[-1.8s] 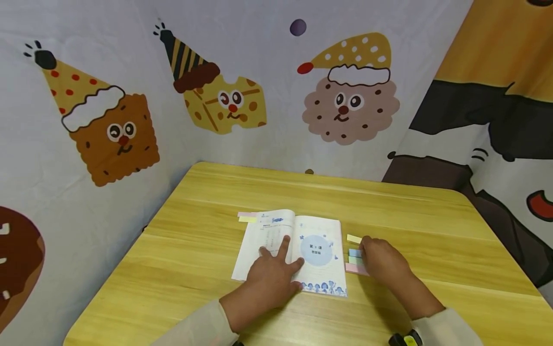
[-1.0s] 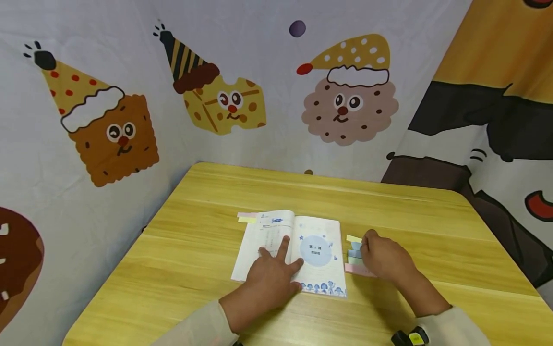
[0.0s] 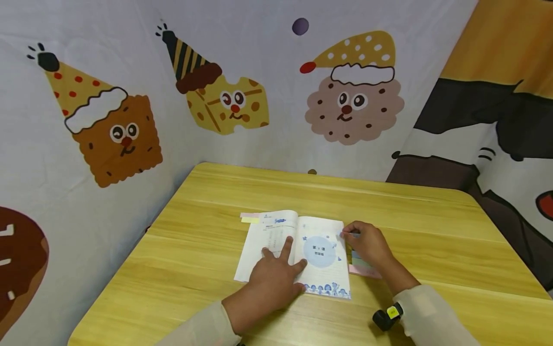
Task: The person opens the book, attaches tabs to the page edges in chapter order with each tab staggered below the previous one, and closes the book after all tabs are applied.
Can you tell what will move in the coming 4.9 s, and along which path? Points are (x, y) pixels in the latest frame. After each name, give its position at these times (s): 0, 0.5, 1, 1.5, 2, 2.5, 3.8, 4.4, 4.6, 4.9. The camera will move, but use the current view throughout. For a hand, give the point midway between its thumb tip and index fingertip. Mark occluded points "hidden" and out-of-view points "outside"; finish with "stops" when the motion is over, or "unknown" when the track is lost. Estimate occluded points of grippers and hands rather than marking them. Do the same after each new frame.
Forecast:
blue sticky tab: (353, 235) (352, 237) (352, 237) (351, 237) (351, 236) hidden (352, 238) (347, 217) (323, 207) (286, 192)
right hand: (346, 235) (346, 236) (346, 236) (344, 237) (344, 237) (340, 240) (361, 291) (337, 282) (332, 281) (331, 283)

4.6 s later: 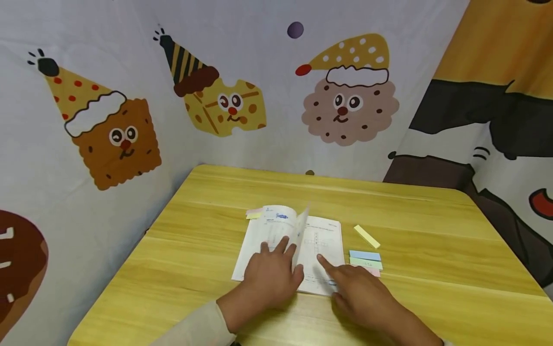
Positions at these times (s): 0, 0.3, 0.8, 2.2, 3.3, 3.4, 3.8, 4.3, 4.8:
blue sticky tab: (320, 207) (283, 193) (255, 216) (355, 227) (348, 214) (344, 210) (330, 201) (321, 197) (262, 204)
left hand: (298, 257) (290, 240) (278, 248) (303, 275) (291, 269) (294, 272) (295, 277) (283, 239) (287, 256)
right hand: (329, 280) (329, 282) (329, 282) (336, 274) (327, 274) (327, 272) (325, 269) (327, 272) (330, 285)

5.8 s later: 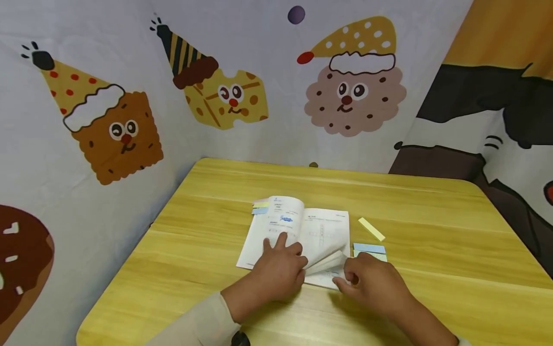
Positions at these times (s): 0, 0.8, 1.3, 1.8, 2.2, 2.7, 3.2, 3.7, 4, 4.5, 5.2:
blue sticky tab: (260, 211) (260, 211) (260, 211) (260, 211) (260, 211) (260, 211) (260, 211) (260, 211) (260, 211) (254, 197) (249, 216)
left hand: (303, 273) (307, 279) (305, 274) (307, 277) (305, 274) (306, 277) (305, 273) (305, 273) (303, 264) (284, 230) (306, 268)
right hand: (346, 282) (338, 275) (341, 276) (341, 276) (341, 280) (339, 275) (342, 276) (342, 274) (331, 278) (329, 284) (331, 288)

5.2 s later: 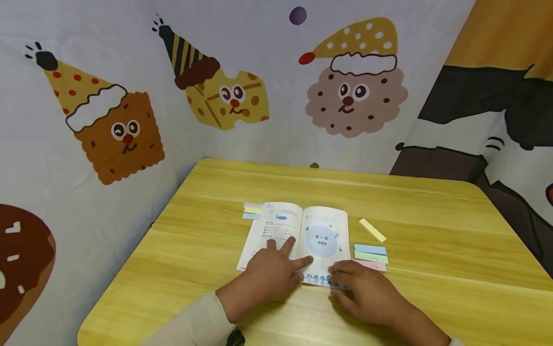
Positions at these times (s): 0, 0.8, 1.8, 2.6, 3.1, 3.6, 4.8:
green sticky tab: (372, 257) (360, 255) (361, 254) (360, 253) (364, 241) (353, 234) (351, 235)
right hand: (332, 289) (368, 257) (368, 256) (369, 257) (371, 240) (348, 235) (345, 235)

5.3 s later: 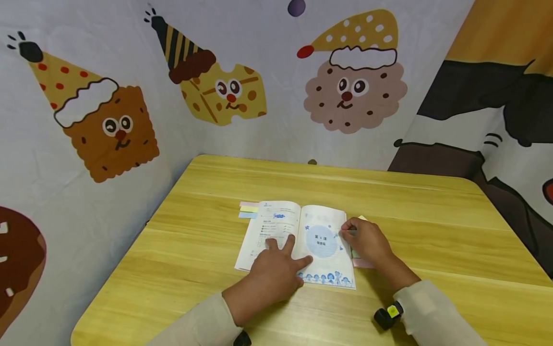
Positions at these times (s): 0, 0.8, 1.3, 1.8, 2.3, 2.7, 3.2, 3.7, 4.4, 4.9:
blue sticky tab: (248, 215) (248, 215) (248, 215) (248, 215) (248, 215) (248, 215) (248, 215) (254, 198) (252, 215) (252, 215)
green sticky tab: (351, 233) (352, 233) (353, 234) (353, 234) (351, 217) (354, 223) (348, 211) (281, 187) (253, 212) (253, 212)
left hand: (311, 273) (310, 273) (312, 274) (312, 273) (313, 270) (314, 270) (311, 264) (289, 226) (319, 274) (302, 240)
right hand: (344, 233) (341, 246) (365, 280) (356, 280) (350, 269) (346, 275) (349, 265) (351, 265) (342, 269) (346, 270)

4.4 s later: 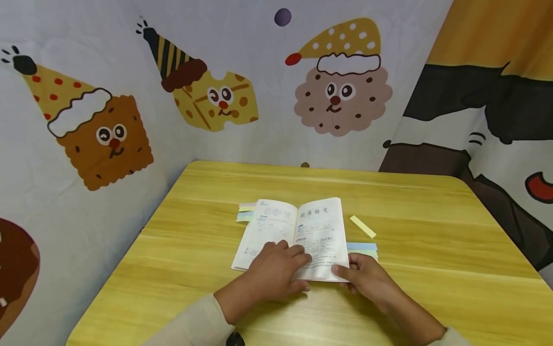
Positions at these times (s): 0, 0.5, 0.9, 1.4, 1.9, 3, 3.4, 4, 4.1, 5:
blue sticky tab: (245, 218) (245, 218) (248, 204) (246, 208) stops
green sticky tab: (245, 215) (245, 215) (249, 201) (247, 206) stops
left hand: (311, 274) (294, 240) (300, 261) (301, 245) (306, 266) (312, 274) (301, 244) (312, 273) (312, 270) (312, 267)

